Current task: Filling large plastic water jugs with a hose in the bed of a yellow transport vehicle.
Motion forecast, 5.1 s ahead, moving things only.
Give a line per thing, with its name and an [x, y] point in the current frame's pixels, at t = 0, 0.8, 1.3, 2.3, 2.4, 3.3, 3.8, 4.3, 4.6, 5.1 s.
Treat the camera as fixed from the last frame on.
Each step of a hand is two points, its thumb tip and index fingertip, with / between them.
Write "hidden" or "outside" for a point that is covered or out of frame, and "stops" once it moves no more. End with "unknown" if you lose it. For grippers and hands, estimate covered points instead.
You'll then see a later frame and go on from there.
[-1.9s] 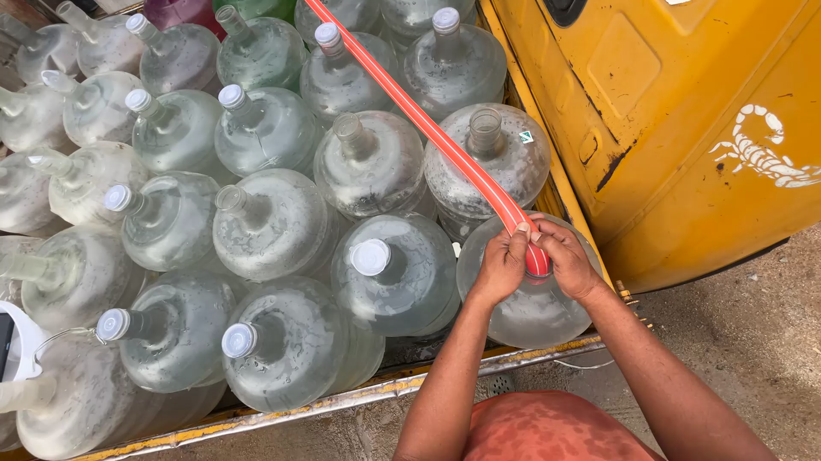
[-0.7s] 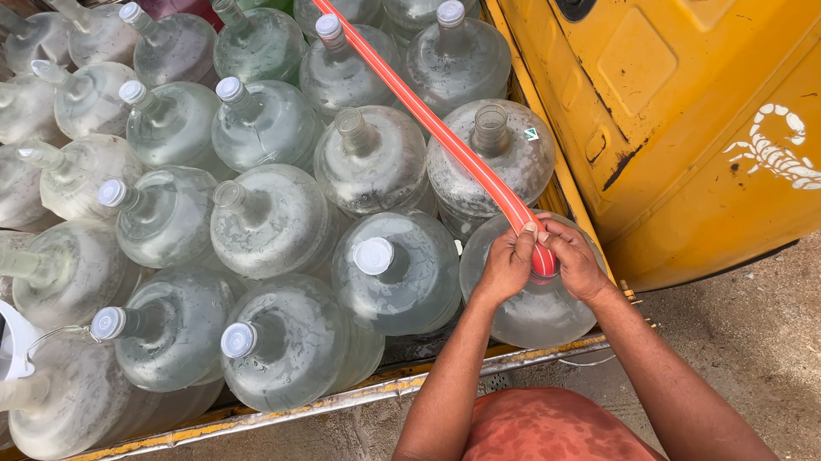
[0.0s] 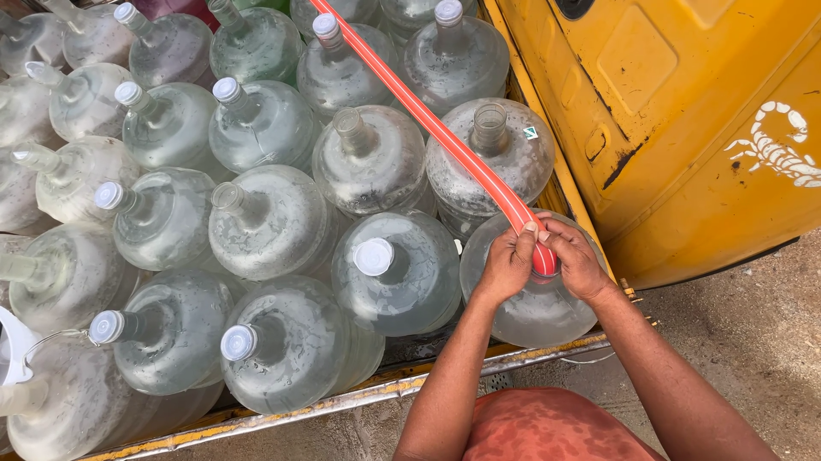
red hose with white stripes: [435, 127] [434, 126] [434, 127] [434, 129] [434, 129] [430, 124] [430, 125] [438, 130] [447, 143] [452, 147]

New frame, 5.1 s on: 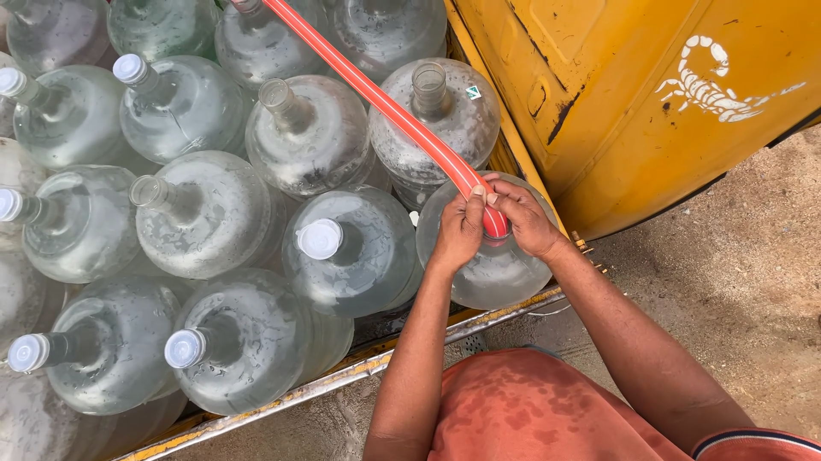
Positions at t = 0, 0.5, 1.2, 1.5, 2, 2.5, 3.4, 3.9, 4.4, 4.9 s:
red hose with white stripes: [395, 113] [382, 103] [392, 111] [358, 86] [374, 97] [365, 91] hidden hidden outside [373, 105]
left hand: [477, 188]/[496, 178] [480, 192]/[500, 182] [454, 189]/[470, 186] [462, 187]/[478, 182] [470, 182]/[486, 174] [473, 186]/[488, 181] unknown
right hand: [493, 195]/[474, 193] [494, 198]/[475, 194] [465, 201]/[449, 198] [474, 193]/[457, 191] [483, 190]/[465, 186] [485, 193]/[466, 191] unknown

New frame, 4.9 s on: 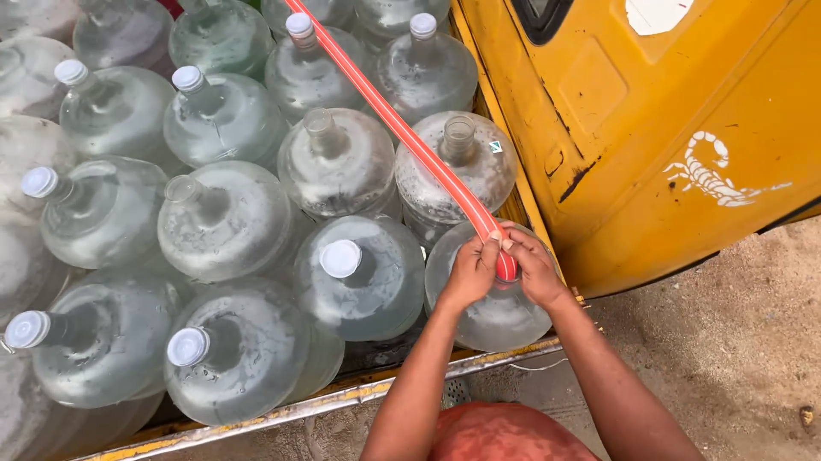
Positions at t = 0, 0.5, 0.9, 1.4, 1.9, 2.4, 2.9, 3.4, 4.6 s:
red hose with white stripes: [405, 133] [432, 154] [444, 165] [440, 160] [453, 163] [454, 155] [444, 145] [443, 151] [462, 180]
left hand: [496, 235]/[509, 230] [494, 225]/[509, 219] [495, 224]/[510, 219] [493, 222]/[508, 217] [496, 217]/[511, 211] stops

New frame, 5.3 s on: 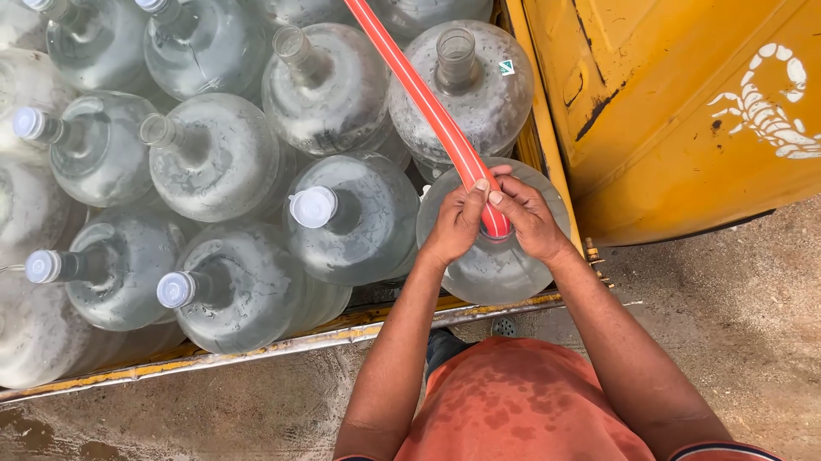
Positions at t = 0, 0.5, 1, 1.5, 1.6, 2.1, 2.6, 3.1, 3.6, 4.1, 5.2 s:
red hose with white stripes: [431, 110] [428, 104] [427, 103] [426, 102] [425, 102] [427, 102] [428, 102] [427, 101] [427, 101] [425, 98] [424, 95]

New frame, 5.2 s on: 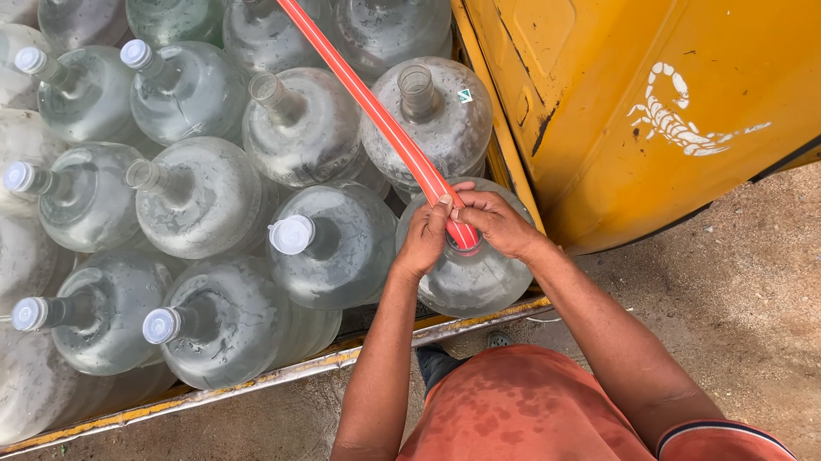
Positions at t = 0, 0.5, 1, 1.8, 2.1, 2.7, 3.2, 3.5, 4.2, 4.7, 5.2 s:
red hose with white stripes: [385, 120] [378, 116] [378, 118] [377, 120] [377, 119] [378, 120] [379, 106] [380, 100] [379, 105] [371, 105] [372, 114]
left hand: [444, 196]/[470, 189] [443, 195]/[471, 189] [442, 195]/[470, 189] [441, 196]/[469, 189] [442, 197]/[469, 189] [443, 196]/[469, 186] [444, 206]/[460, 191] [444, 207]/[458, 195] [445, 206]/[460, 202] [442, 208]/[458, 195] [439, 203]/[454, 191]

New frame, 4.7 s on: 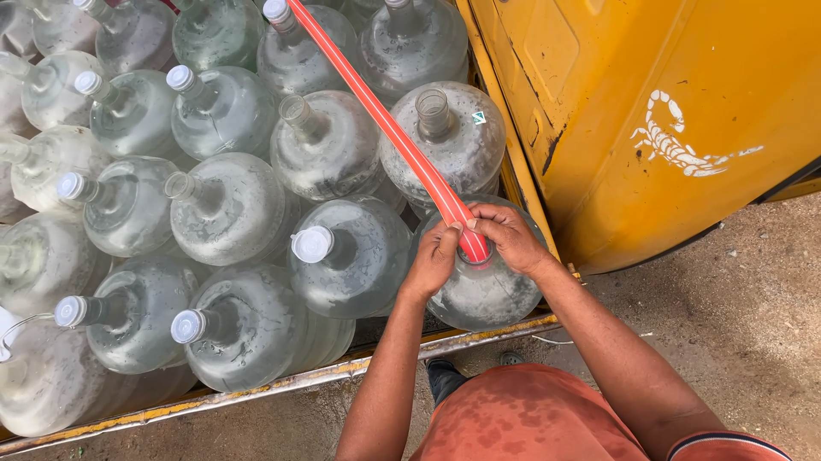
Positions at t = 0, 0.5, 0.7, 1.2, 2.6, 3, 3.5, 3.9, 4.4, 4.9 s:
red hose with white stripes: [391, 127] [392, 135] [390, 132] [395, 134] [391, 61] outside [380, 36] stops
white plastic jug cap: [312, 243] [312, 243] [312, 243] [312, 243] [312, 243] [312, 243] [332, 247] [347, 250] [458, 238] hidden
left hand: [456, 224]/[472, 213] [452, 220]/[468, 209] [455, 223]/[473, 212] [457, 222]/[475, 212] [443, 129]/[451, 121] [442, 51]/[448, 49] [355, 225]/[323, 207] [364, 255]/[351, 241] [482, 242]/[451, 217] [482, 216]/[462, 193]
right hand: [472, 223]/[462, 226] [466, 226]/[450, 224] [468, 229]/[452, 229] [469, 230]/[456, 230] [444, 156]/[430, 153] [440, 73]/[429, 73] [433, 92]/[427, 79] [475, 149]/[468, 138] [491, 202]/[490, 190] [480, 198]/[488, 179]

